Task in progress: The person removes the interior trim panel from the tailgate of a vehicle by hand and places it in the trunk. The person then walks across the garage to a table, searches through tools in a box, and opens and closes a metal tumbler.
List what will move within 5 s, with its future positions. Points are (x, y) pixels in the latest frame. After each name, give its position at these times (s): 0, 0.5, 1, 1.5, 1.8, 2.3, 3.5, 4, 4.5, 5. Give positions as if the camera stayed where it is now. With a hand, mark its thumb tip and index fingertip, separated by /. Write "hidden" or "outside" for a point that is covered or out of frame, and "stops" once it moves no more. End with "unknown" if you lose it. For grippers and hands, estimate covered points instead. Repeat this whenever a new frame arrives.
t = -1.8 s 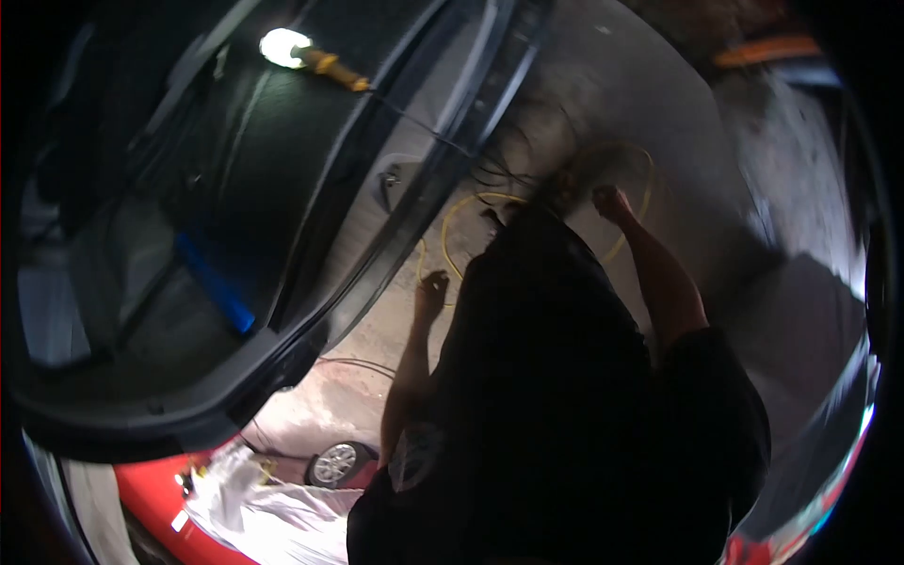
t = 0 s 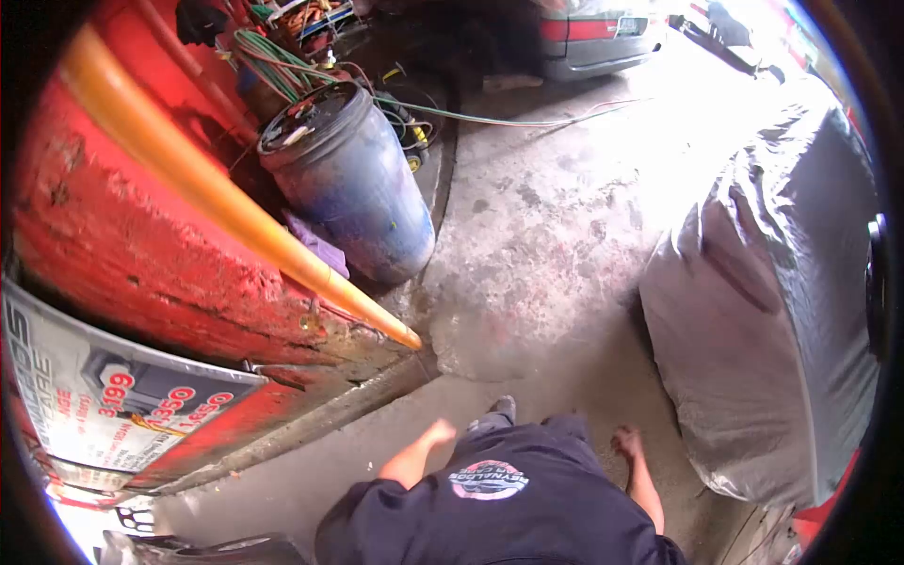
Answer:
left hand: (451, 424)/(451, 421) (533, 223)/(529, 225) (559, 177)/(562, 190) (613, 47)/(612, 53) (637, 54)/(634, 56) (683, 43)/(683, 51) outside outside (683, 16)/(683, 18) (664, 6)/(664, 7)
right hand: (615, 429)/(613, 428) (637, 314)/(636, 316) (639, 154)/(637, 156) (689, 110)/(687, 116) (696, 109)/(695, 116) (722, 63)/(721, 64) (727, 42)/(726, 42) (721, 43)/(720, 46) (710, 30)/(708, 31) (688, 14)/(687, 16)

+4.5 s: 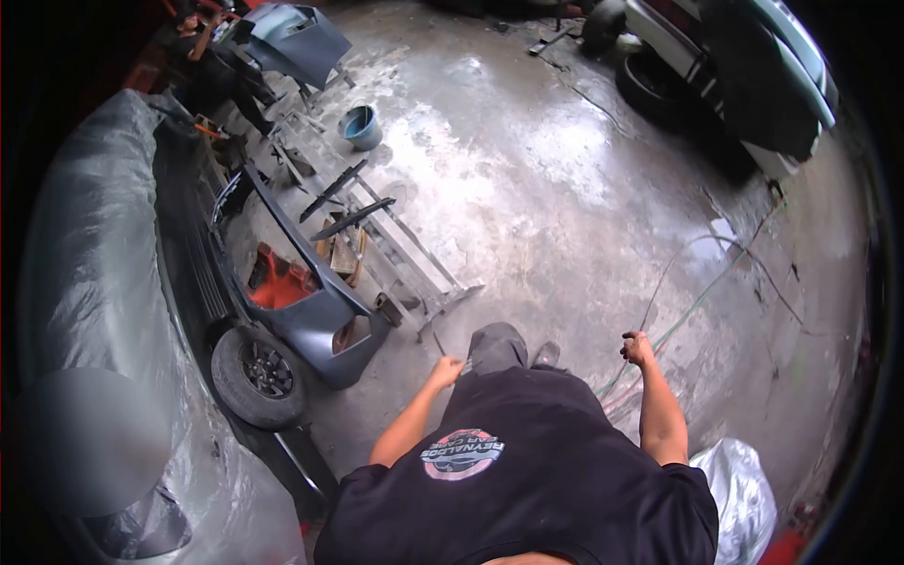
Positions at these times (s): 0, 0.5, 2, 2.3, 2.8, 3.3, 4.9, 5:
left hand: (463, 358)/(462, 359) (455, 170)/(456, 176) (400, 1)/(401, 5) outside outside outside (271, 11)/(273, 12) (266, 14)/(266, 15)
right hand: (625, 339)/(621, 332) (588, 166)/(584, 170) outside outside outside outside (264, 9)/(263, 10) (249, 15)/(249, 16)

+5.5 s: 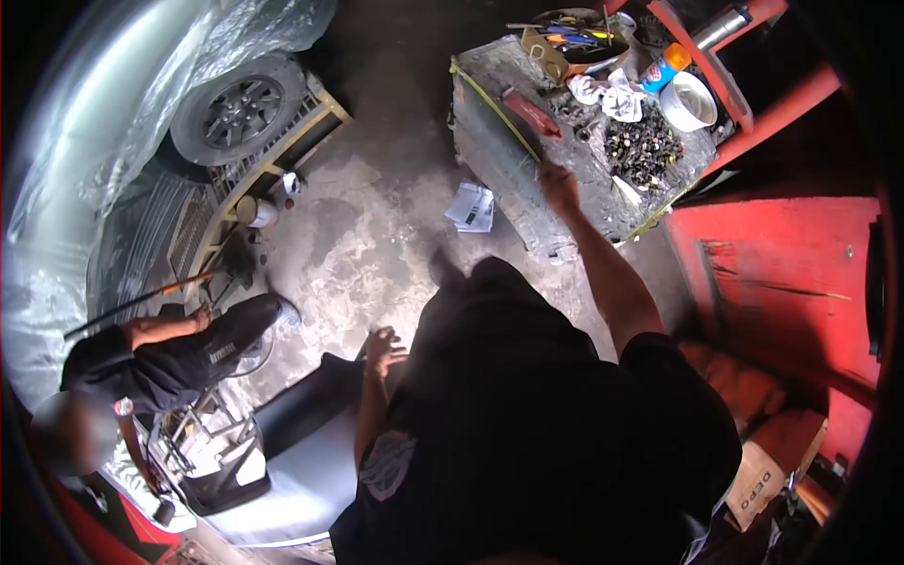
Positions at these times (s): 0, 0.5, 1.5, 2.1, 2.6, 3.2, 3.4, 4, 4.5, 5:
metal T-handle socket wrench: hidden hidden (567, 48) (567, 48) (567, 48) (567, 48) (580, 50) (582, 48) (592, 26) (592, 26)
flat black pry tool: hidden hidden hidden hidden hidden hidden hidden (582, 62) (569, 55) (560, 59)
left hand: (393, 325)/(394, 322) (361, 215)/(363, 213) (410, 48)/(411, 52) outside outside/(525, 1) (574, 4)/(584, 8) (591, 6)/(601, 10) (599, 8)/(607, 14) (580, 1)/(587, 5) (561, 3)/(568, 5)
right hand: (543, 166)/(539, 161) (548, 88)/(557, 85) (570, 99)/(571, 103) (550, 90)/(553, 96) (551, 23)/(559, 33) (569, 35)/(576, 42) (571, 38)/(583, 50) (583, 57)/(584, 64) (574, 53)/(576, 59) (564, 57)/(566, 63)

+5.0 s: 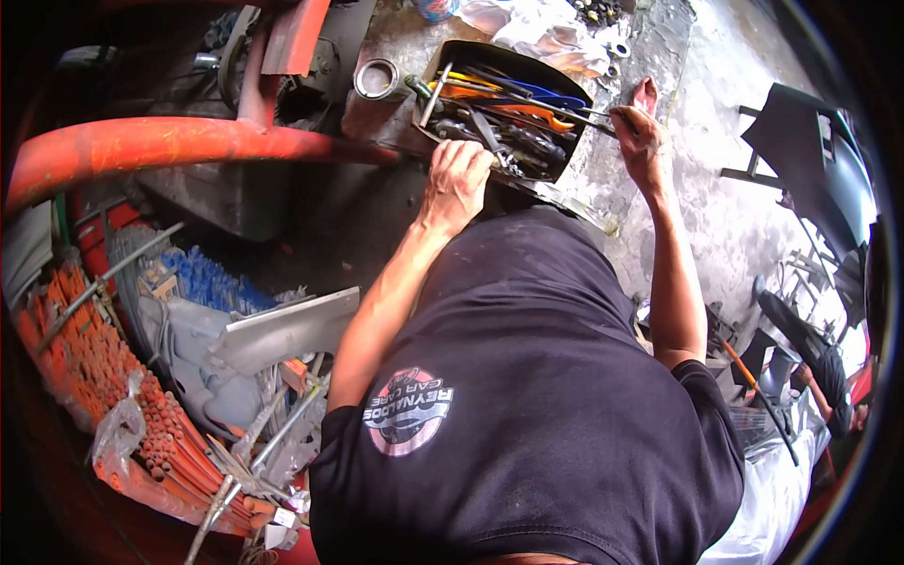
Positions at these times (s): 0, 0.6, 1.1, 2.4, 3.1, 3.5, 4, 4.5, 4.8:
metal T-handle socket wrench: (520, 99) (520, 99) (519, 101) (568, 67) (582, 44) (555, 49) (572, 76) stops
flat black pry tool: (621, 117) (626, 100) (608, 122) (621, 120) (622, 80) (615, 68) (598, 112) (692, 85) (682, 98)
long orange-handled screwdriver: (459, 90) (459, 90) (459, 90) (459, 90) (459, 90) (459, 90) (459, 97) (511, 18) (503, 36)
green and black handled screwdriver: (420, 86) (420, 86) (420, 86) (418, 94) (495, 66) stops
short flat metal tool: (484, 130) (484, 130) (484, 130) (484, 130) (484, 130) (484, 130) (481, 133) (480, 124) (468, 109)
left hand: (488, 167)/(492, 155) (446, 154)/(443, 144) (423, 114)/(423, 103) (426, 86)/(414, 74) (459, 70)/(463, 38) (470, 126)/(493, 112) (472, 144)/(484, 128) (469, 130)/(488, 116) (461, 113)/(475, 99)
right hand: (615, 114)/(616, 107) (622, 123)/(616, 113) (606, 130)/(602, 127) (628, 134)/(624, 125) (622, 82)/(622, 76) (619, 87)/(614, 79) (597, 122)/(597, 121) (675, 102)/(665, 98) (668, 116)/(659, 112)

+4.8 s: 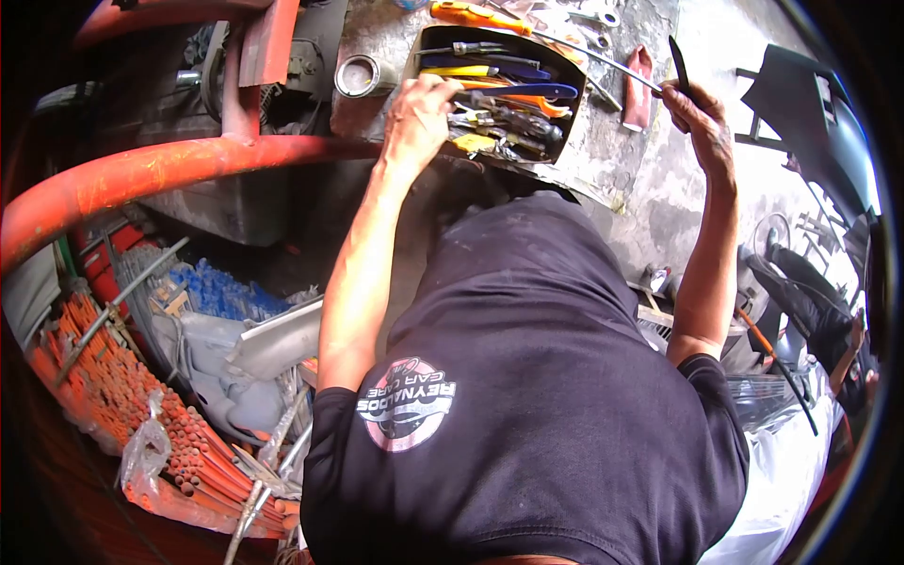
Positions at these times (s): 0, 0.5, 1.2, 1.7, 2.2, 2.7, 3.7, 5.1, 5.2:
flat black pry tool: (679, 66) (674, 71) (599, 71) (603, 68) (616, 56) (477, 163) hidden (612, 65) (623, 64)
long orange-handled screwdriver: (480, 17) (483, 27) (458, 52) (458, 63) (448, 74) stops
left hand: (448, 101)/(461, 85) (465, 127)/(461, 104) (475, 128)/(475, 117) (486, 140)/(484, 131) (463, 132)/(461, 121) (449, 147)/(461, 155) (449, 164)/(454, 161) stops
right hand: (666, 87)/(656, 82) (661, 91)/(652, 88) (600, 88)/(596, 85) (607, 80)/(594, 82) (627, 89)/(615, 67) (501, 175)/(498, 167) (539, 128)/(546, 120) (611, 73)/(611, 73) (615, 77)/(611, 80)

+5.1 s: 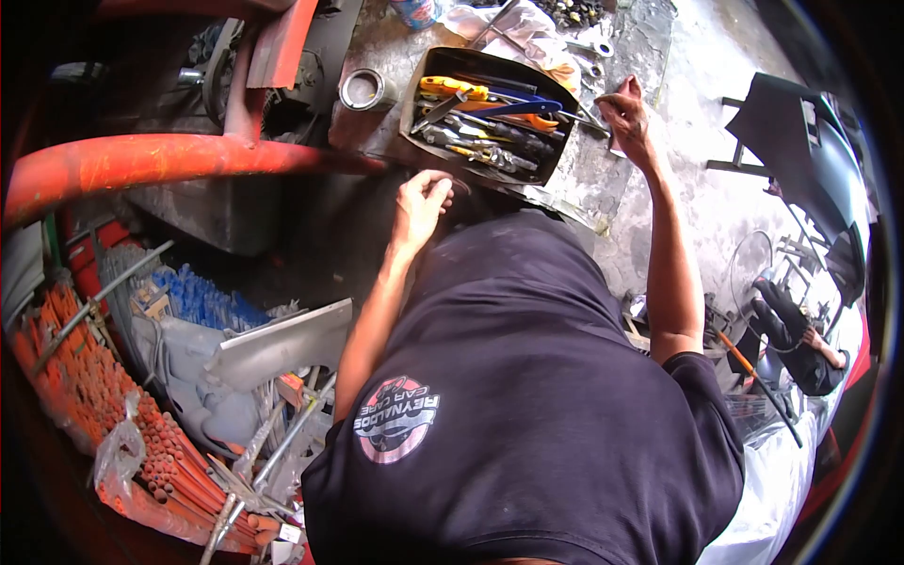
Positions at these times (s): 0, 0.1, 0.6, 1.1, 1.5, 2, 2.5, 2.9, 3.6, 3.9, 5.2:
flat black pry tool: (605, 93) (614, 93) (558, 139) (558, 137) (560, 138) hidden hidden hidden hidden hidden hidden
long orange-handled screwdriver: (453, 89) (453, 89) (453, 89) (453, 89) (453, 89) (508, 94) (505, 121) (507, 128) (498, 125) stops
left hand: (447, 178)/(451, 176) (444, 179)/(447, 175) (437, 164)/(428, 145) (438, 162)/(433, 144) (437, 155)/(431, 135) (466, 111)/(469, 84) (476, 110)/(474, 84) (471, 112)/(468, 97) stops
right hand: (603, 101)/(602, 101) (606, 104)/(602, 108) (582, 154)/(579, 150) (586, 156)/(578, 143) (587, 157)/(579, 143) (610, 123)/(611, 112) (602, 149)/(606, 122) (599, 156)/(602, 124) (599, 144)/(595, 121) stops

